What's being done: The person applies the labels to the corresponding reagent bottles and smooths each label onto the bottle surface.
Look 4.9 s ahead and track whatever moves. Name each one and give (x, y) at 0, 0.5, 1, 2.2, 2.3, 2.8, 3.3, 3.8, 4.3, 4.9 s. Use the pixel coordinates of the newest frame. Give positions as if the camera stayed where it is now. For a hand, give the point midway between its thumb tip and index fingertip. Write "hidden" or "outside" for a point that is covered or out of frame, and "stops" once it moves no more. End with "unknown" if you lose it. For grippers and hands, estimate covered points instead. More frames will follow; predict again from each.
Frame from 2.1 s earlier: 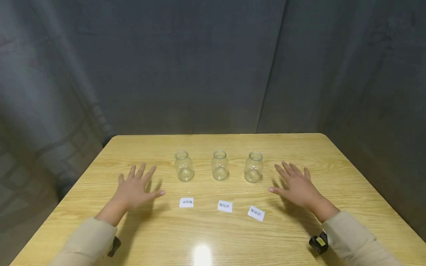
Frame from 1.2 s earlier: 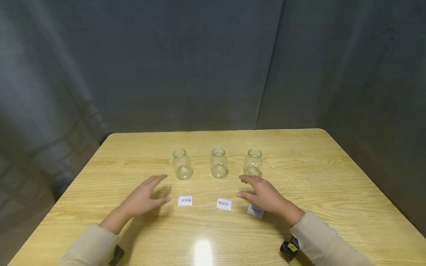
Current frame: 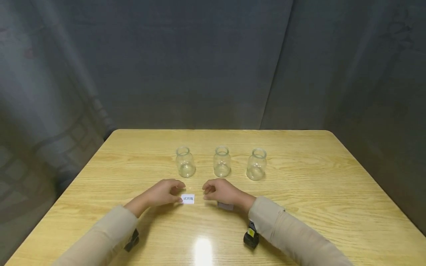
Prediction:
white printed label: (188, 199) (188, 199) (188, 197) (189, 191) (190, 191) (197, 187) (204, 186) stops
left hand: (185, 196) (186, 198) (186, 198) (186, 191) (187, 190) (193, 185) (198, 187) (200, 189) stops
right hand: (204, 195) (197, 196) (193, 199) (194, 192) (194, 191) (199, 185) (207, 184) (209, 185) (208, 186) (212, 187)

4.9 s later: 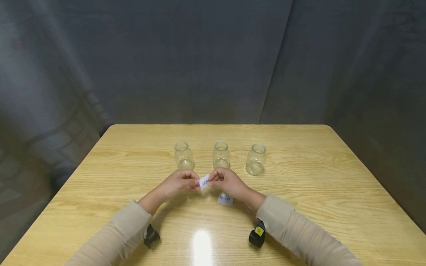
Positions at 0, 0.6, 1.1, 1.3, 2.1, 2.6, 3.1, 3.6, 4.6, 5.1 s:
white printed label: (205, 182) (204, 185) (204, 186) (205, 186) (207, 187) (205, 188) (207, 188) (206, 186) (202, 183) (197, 179)
blank white label backing paper: hidden hidden hidden hidden (199, 187) (197, 188) (196, 189) (195, 197) (194, 206) (194, 206)
left hand: (201, 184) (207, 187) (204, 186) (203, 186) (198, 186) (194, 188) (193, 190) (191, 194) (198, 185) (191, 182)

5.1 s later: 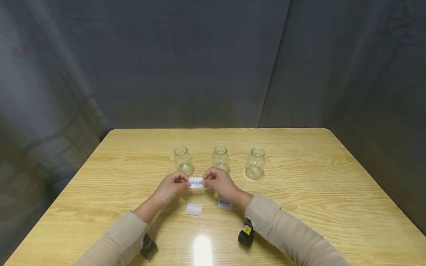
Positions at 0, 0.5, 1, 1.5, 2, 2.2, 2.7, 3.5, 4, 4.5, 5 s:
white printed label: (196, 183) (190, 180) (187, 176) (185, 172) stops
left hand: (191, 185) (186, 182) (183, 180) (180, 175) (180, 172) (180, 172) (179, 171) (177, 167) (178, 168) (177, 169) (173, 169)
right hand: (204, 183) (198, 180) (194, 174) (192, 171) (191, 169) (191, 169) (191, 167) (189, 164) (189, 166) (190, 166) (193, 171)

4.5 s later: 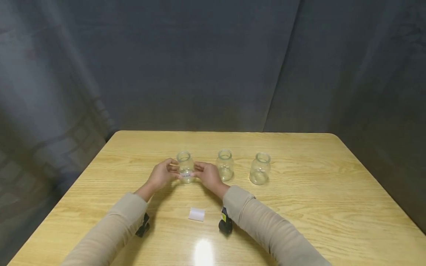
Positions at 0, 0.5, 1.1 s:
left hand: (180, 172) (177, 172) (187, 184)
right hand: (194, 169) (196, 175) (206, 179)

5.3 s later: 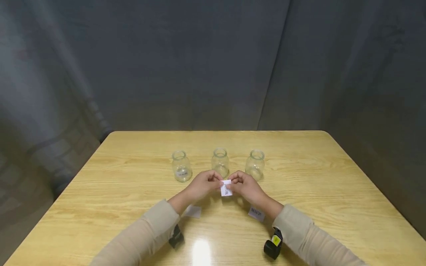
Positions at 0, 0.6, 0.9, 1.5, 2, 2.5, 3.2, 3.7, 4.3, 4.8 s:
left hand: (224, 184) (223, 185) (225, 184) (223, 186) (223, 188) (224, 190) stops

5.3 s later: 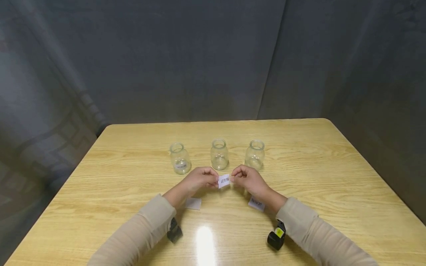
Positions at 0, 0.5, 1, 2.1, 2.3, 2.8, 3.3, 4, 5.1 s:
white printed label: (224, 180) (223, 182) (224, 184) (228, 186) (230, 185) (241, 175) (236, 178) (230, 179) (222, 167)
blank white label backing paper: hidden hidden hidden (220, 186) (220, 185) (225, 189) (227, 205) stops
left hand: (220, 182) (225, 183) (225, 185) (219, 185) (218, 185) (222, 190) (225, 189) (227, 179) (219, 168)
right hand: (234, 180) (226, 185) (226, 186) (233, 186) (235, 185) (247, 176) (240, 175) (234, 176) (230, 166)

